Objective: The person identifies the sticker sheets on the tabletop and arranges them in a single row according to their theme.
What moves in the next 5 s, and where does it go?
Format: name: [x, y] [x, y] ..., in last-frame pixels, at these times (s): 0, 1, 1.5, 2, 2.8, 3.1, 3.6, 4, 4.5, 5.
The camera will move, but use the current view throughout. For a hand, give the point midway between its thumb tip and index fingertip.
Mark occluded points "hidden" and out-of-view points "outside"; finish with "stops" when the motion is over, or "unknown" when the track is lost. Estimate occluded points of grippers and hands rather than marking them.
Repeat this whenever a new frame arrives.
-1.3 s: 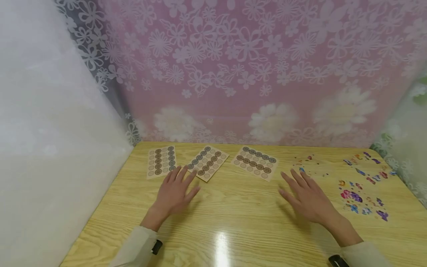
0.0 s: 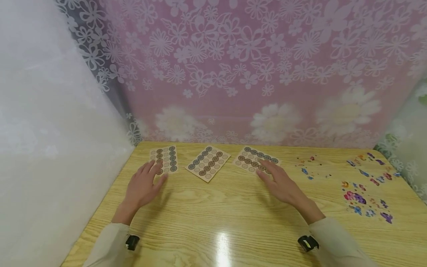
left hand: [169, 168] [143, 156] [136, 155] [137, 156] [142, 156] [146, 156] [151, 155] [148, 155] [150, 157] [150, 160]
right hand: [261, 164] [239, 148] [224, 145] [211, 145] [193, 145] [190, 147] [187, 148] [186, 148] unknown

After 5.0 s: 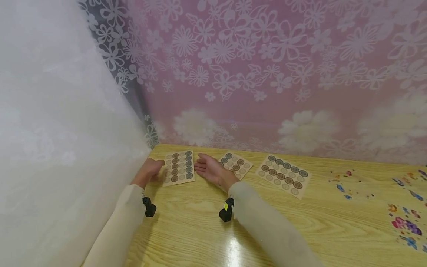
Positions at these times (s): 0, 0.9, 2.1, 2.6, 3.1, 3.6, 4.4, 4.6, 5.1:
tan sheet of round stickers: [179, 168] [178, 168] [180, 165] [191, 166] [187, 166] [186, 168] [191, 185] [193, 188] [192, 196]
left hand: [167, 165] [164, 164] [170, 163] [171, 164] [177, 165] [179, 164] [185, 179] [187, 182] [185, 188]
right hand: [202, 157] [201, 158] [199, 161] [198, 162] [197, 162] [198, 163] [208, 184] [211, 188] [211, 196]

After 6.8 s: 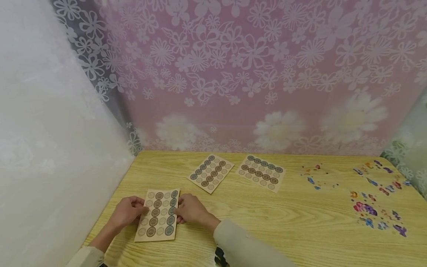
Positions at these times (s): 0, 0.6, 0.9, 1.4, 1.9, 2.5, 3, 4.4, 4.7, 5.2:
left hand: [152, 206] [151, 208] [150, 209] [148, 209] [149, 208] [147, 201] [155, 191] [200, 173] [201, 167] [200, 159]
right hand: [180, 206] [178, 209] [177, 211] [177, 212] [178, 206] [179, 201] [191, 189] [228, 175] [233, 171] [235, 166]

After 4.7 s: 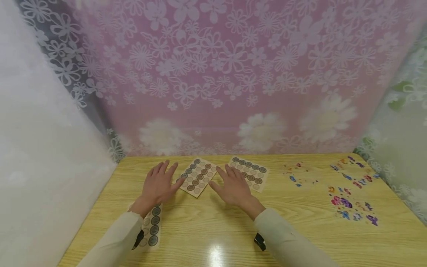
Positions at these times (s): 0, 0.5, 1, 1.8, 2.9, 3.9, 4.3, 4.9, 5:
left hand: [186, 171] [185, 163] [185, 161] [188, 170] [186, 170] [190, 174] stops

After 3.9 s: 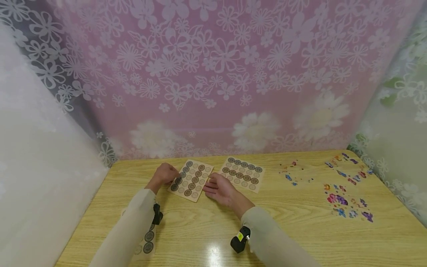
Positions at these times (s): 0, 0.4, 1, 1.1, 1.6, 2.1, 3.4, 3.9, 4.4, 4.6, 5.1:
tan sheet of round stickers: [191, 179] [191, 180] [191, 180] [191, 180] [192, 179] [191, 184] [181, 210] [179, 218] [178, 221] stops
left hand: [185, 176] [185, 177] [185, 178] [184, 178] [184, 178] [183, 179] [172, 204] [169, 213] [168, 218] stops
right hand: [213, 178] [212, 178] [210, 182] [210, 181] [210, 180] [211, 183] [203, 206] [199, 213] [199, 218] stops

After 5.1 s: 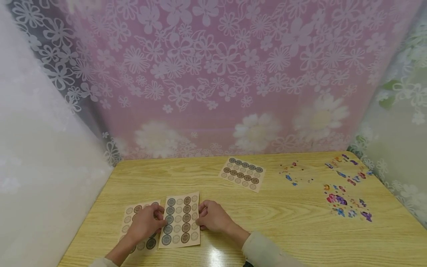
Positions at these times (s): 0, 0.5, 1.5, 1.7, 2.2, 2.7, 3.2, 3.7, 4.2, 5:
left hand: [171, 217] [171, 217] [172, 219] [173, 218] [173, 210] [182, 202] [203, 196] [216, 191] [222, 185] [222, 175]
right hand: [202, 217] [202, 218] [204, 221] [204, 221] [203, 211] [208, 202] [228, 195] [245, 191] [255, 186] [263, 176]

